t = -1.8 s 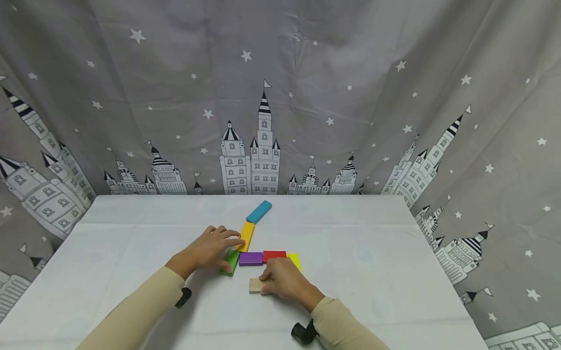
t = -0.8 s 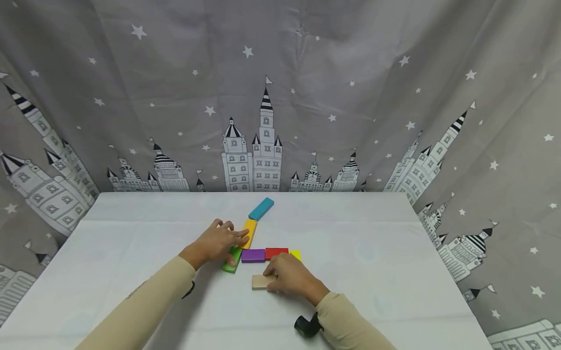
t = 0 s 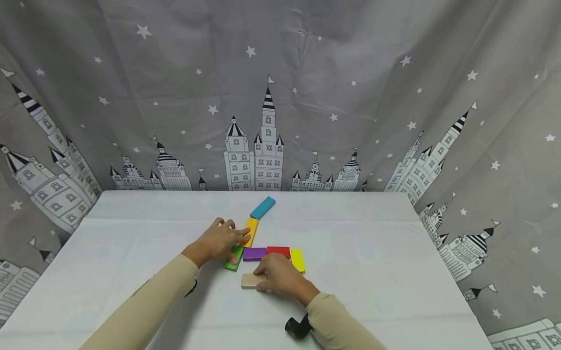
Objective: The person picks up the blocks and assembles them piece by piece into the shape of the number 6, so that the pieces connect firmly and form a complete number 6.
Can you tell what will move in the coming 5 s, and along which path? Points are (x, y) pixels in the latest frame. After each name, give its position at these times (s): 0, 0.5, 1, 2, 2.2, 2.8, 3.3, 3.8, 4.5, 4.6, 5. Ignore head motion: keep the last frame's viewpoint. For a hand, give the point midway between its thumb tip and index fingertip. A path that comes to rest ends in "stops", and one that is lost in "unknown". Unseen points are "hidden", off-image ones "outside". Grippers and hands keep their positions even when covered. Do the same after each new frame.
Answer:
natural wood block: (253, 281) (239, 284) (235, 283) (231, 281) stops
right hand: (244, 281) (231, 284) (227, 283) (222, 284) (221, 284) (220, 283) (219, 284) (219, 284) (267, 275) (273, 277) (277, 281)

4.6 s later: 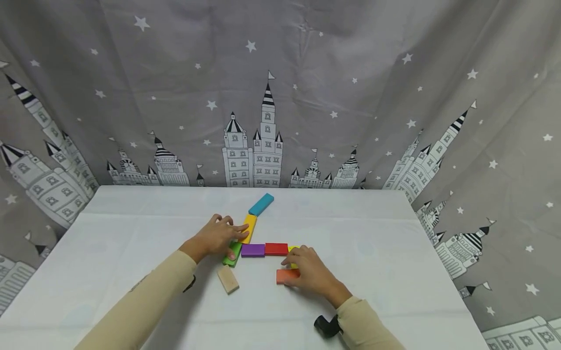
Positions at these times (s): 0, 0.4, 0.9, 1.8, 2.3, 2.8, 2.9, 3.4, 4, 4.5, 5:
salmon pink block: (288, 277) (287, 278) (276, 281) (255, 289) (250, 295) stops
right hand: (272, 274) (275, 278) (265, 281) (244, 290) (238, 296) (237, 297) (236, 297) (235, 298) (259, 269) (285, 256) (287, 259)

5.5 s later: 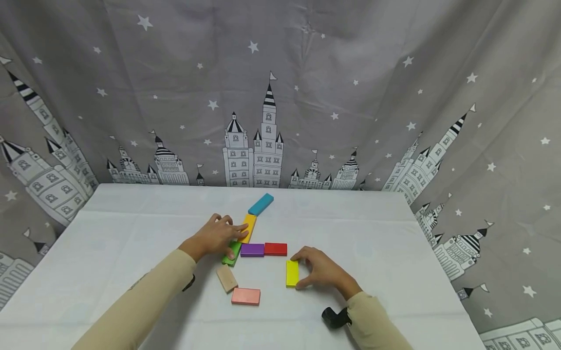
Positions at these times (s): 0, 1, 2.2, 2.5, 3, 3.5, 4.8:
bright yellow block: (293, 273) (270, 285) stops
right hand: (282, 273) (260, 284) (267, 253) (265, 250) (264, 249) (263, 252) (259, 253)

